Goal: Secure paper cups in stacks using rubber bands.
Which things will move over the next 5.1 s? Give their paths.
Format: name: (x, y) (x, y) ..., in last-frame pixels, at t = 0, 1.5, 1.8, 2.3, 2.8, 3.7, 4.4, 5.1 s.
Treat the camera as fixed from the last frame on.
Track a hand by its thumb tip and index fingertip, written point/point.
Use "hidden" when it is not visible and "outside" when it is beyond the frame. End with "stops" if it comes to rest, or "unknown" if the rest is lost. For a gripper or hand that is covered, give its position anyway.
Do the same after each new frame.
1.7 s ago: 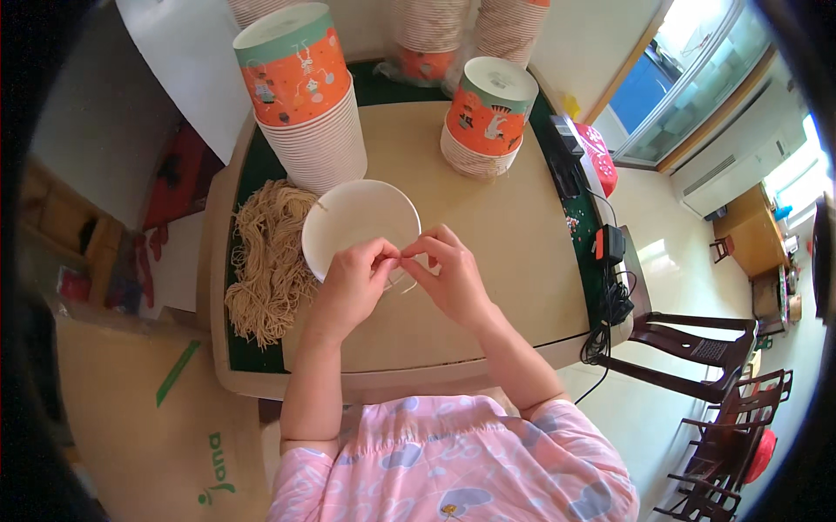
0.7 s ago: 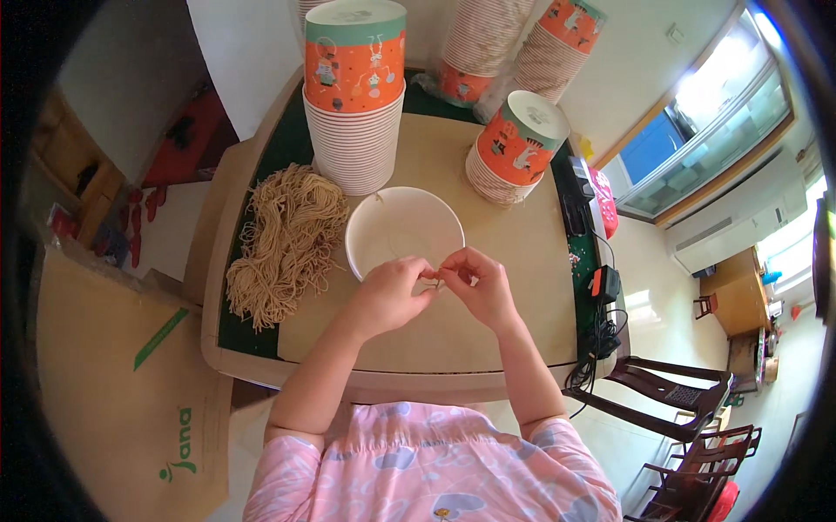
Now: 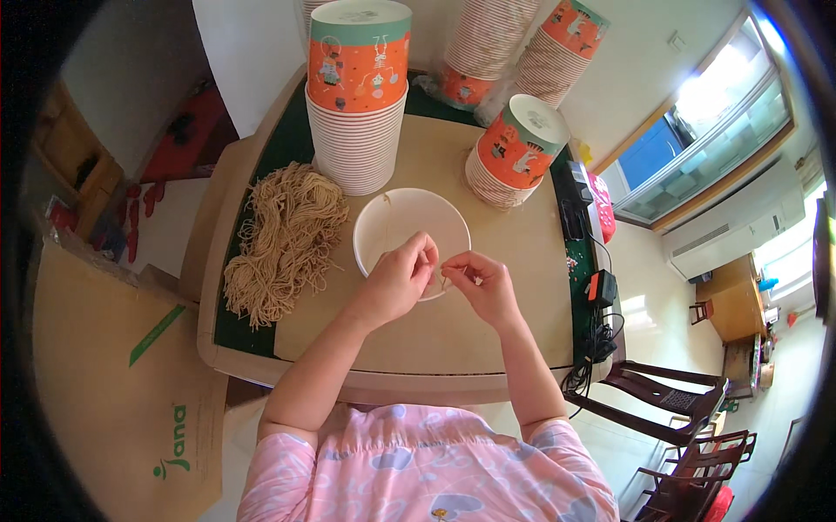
right hand: (448, 273)/(447, 269) (443, 281)/(440, 269) (442, 280)/(441, 269) (434, 277)/(437, 275) (430, 281)/(436, 279) (433, 284)/(441, 277) (433, 288)/(438, 281) (433, 288)/(437, 283)

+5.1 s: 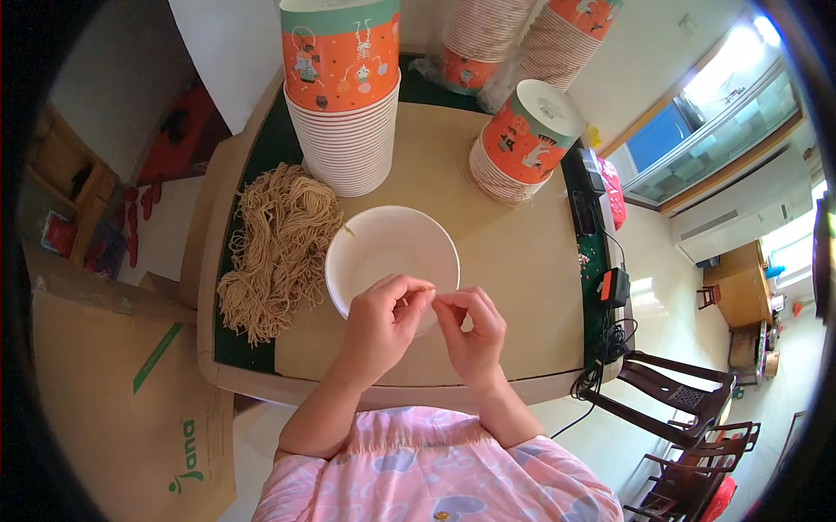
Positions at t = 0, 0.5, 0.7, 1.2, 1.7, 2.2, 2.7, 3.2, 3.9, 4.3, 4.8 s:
orange and green paper tub: (392, 266) (392, 266) (392, 266) (392, 266) (392, 266) (392, 266) (396, 305) (410, 310) (426, 314) (620, 136) (537, 127)
piece of tan twine: (434, 294) (428, 301) (426, 301) (430, 302) (430, 298) (441, 298) (455, 297) (448, 251) hidden hidden hidden
left hand: (427, 295)/(427, 289) (418, 305)/(421, 298) (412, 304)/(413, 297) (422, 307)/(421, 297) (424, 296)/(419, 296) (437, 302)/(431, 293) (443, 302)/(445, 306) (388, 260)/(389, 246) (386, 287)/(373, 281) (394, 289)/(388, 264) (383, 275)/(379, 261)
right hand: (436, 304)/(441, 299) (435, 309)/(438, 303) (437, 309)/(440, 303) (431, 308)/(433, 302) (435, 305)/(439, 303) (441, 305)/(446, 303) (464, 309)/(472, 303) (463, 245)/(460, 234) (446, 266)/(436, 257) (661, 119)/(675, 104) (528, 158)/(524, 109)

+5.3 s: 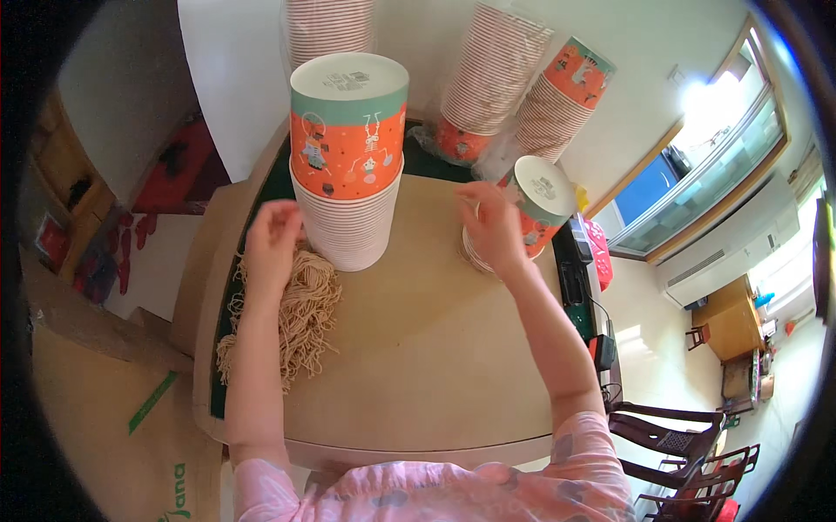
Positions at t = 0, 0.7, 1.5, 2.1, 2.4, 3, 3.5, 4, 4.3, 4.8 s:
orange and green paper tub: (347, 128) (355, 127) (364, 78) (402, 326) (425, 349) (421, 350) (421, 350) (421, 350) (428, 352) (415, 359)
piece of tan twine: hidden hidden hidden hidden hidden (365, 410) (402, 451) (433, 451) (431, 459) (445, 450)
left hand: (298, 213)/(297, 210) (293, 171)/(293, 180) (278, 120)/(273, 130) (272, 322)/(273, 319) (315, 368)/(309, 364) (406, 461)/(401, 456) (390, 457)/(387, 453) (345, 392)/(352, 374) (372, 380)/(377, 377) (420, 396)/(423, 383)
right hand: (464, 210)/(460, 193) (411, 168)/(409, 175) (419, 120)/(414, 127) (474, 368)/(466, 359) (468, 394)/(467, 387) (397, 438)/(392, 437) (458, 426)/(441, 438) (492, 428)/(477, 433) (483, 432)/(470, 430) (451, 408)/(442, 404)

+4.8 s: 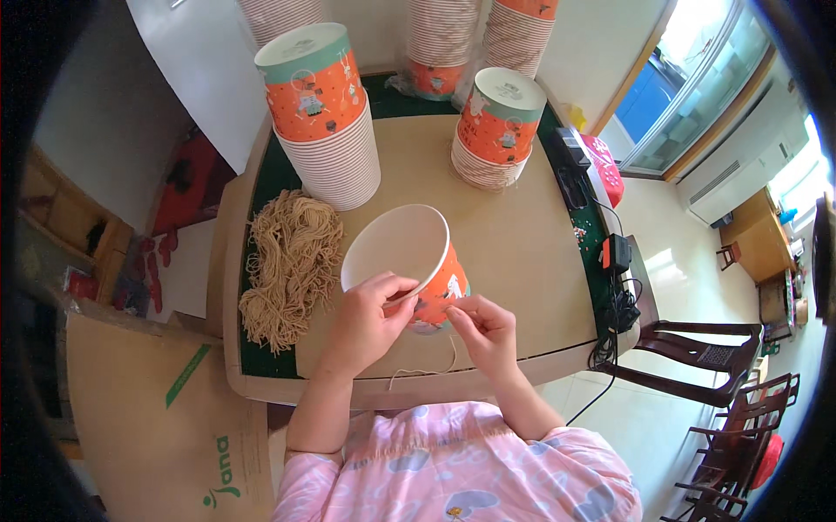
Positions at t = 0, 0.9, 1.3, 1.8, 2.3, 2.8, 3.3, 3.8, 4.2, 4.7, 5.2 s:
orange and green paper tub: (408, 265) (405, 267) (410, 268) (401, 265) (405, 252) stops
piece of tan twine: (452, 358) (454, 351) (455, 347) (452, 342) (454, 354) (440, 334) (436, 336) (436, 337) (440, 344) (448, 349) (447, 349)
left hand: (414, 299)/(416, 285) (431, 294)/(423, 289) (423, 292)/(423, 278) (425, 295)/(433, 260) (436, 315)/(443, 284) (439, 327)/(430, 330) (433, 323)/(420, 336) (430, 320)/(422, 326) (433, 324)/(427, 324) (439, 299)/(443, 279) (429, 297)/(438, 277)
right hand: (451, 310)/(442, 308) (436, 302)/(440, 295) (441, 296)/(445, 292) (446, 295)/(443, 294) (456, 312)/(454, 313) (438, 335)/(443, 331) (434, 337)/(437, 331) (436, 331)/(439, 327) (442, 328)/(443, 323) (454, 309)/(456, 310) (443, 294)/(444, 293)

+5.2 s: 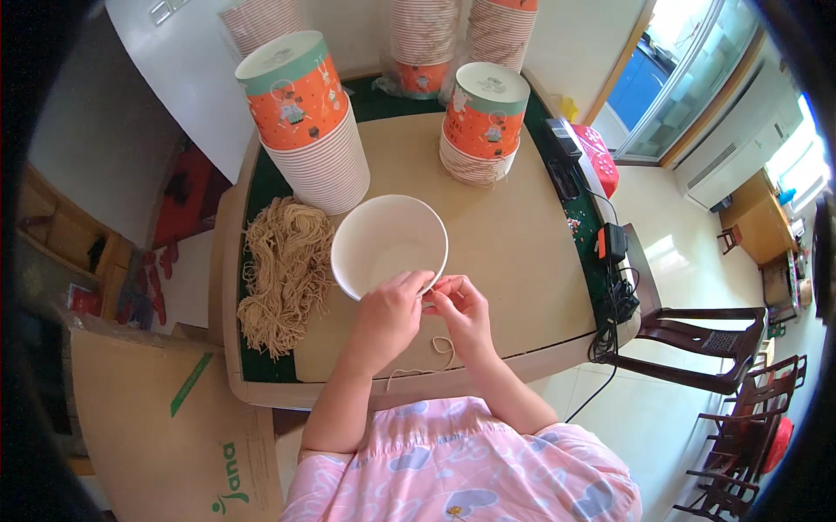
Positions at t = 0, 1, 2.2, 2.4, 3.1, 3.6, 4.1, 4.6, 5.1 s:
orange and green paper tub: (389, 251) (394, 266) (398, 278) (397, 273) (396, 279) (386, 304) (386, 299) (379, 303) (379, 303)
piece of tan twine: (441, 347) (442, 342) (437, 317) (439, 315) (417, 328) (422, 353) (427, 350) (444, 293) (441, 299)
left hand: (420, 296)/(428, 277) (444, 290)/(442, 291) (429, 263)/(440, 257) (435, 258)/(444, 260) (449, 283)/(437, 294) (450, 278)/(448, 287) (445, 274)/(447, 282) (439, 300)/(438, 298) (433, 304)/(432, 300)
right hand: (435, 293)/(436, 292) (455, 295)/(455, 290) (457, 276)/(457, 267) (456, 273)/(457, 269) (441, 296)/(437, 292) (452, 291)/(455, 286) (451, 289)/(451, 282) (452, 286)/(451, 288) (444, 302)/(440, 294)

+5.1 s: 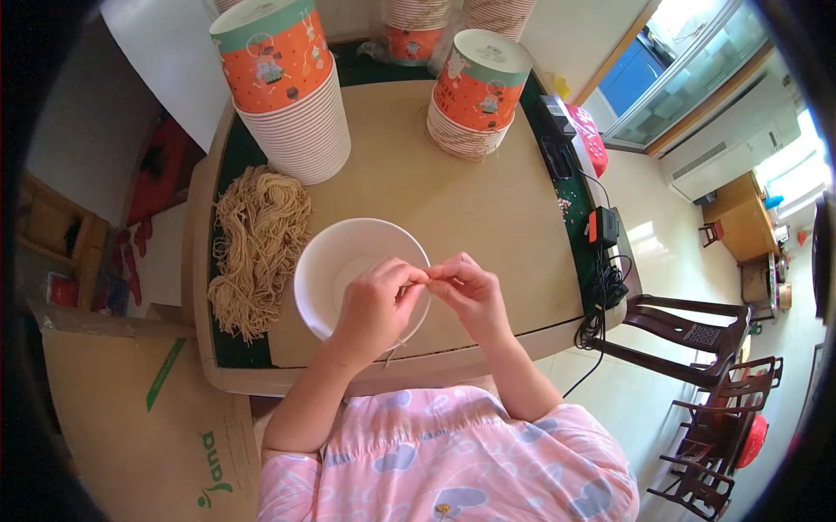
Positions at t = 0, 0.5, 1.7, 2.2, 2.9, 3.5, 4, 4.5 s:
piece of tan twine: (427, 281) (424, 281) (401, 283) (401, 286) (414, 281) (405, 282) (409, 281) (419, 278)
left hand: (418, 285)/(418, 282) (417, 281)/(413, 280) (395, 284)/(392, 282) (392, 280)/(392, 277) (402, 276)/(398, 279) (396, 273)/(391, 275) (402, 274)/(396, 276) (410, 286)/(403, 289)
right hand: (430, 283)/(426, 274) (431, 277)/(428, 278) (412, 287)/(413, 278) (413, 287)/(415, 279) (413, 287)/(413, 280) (416, 285)/(417, 284) (421, 284)/(419, 276) (428, 278)/(430, 274)

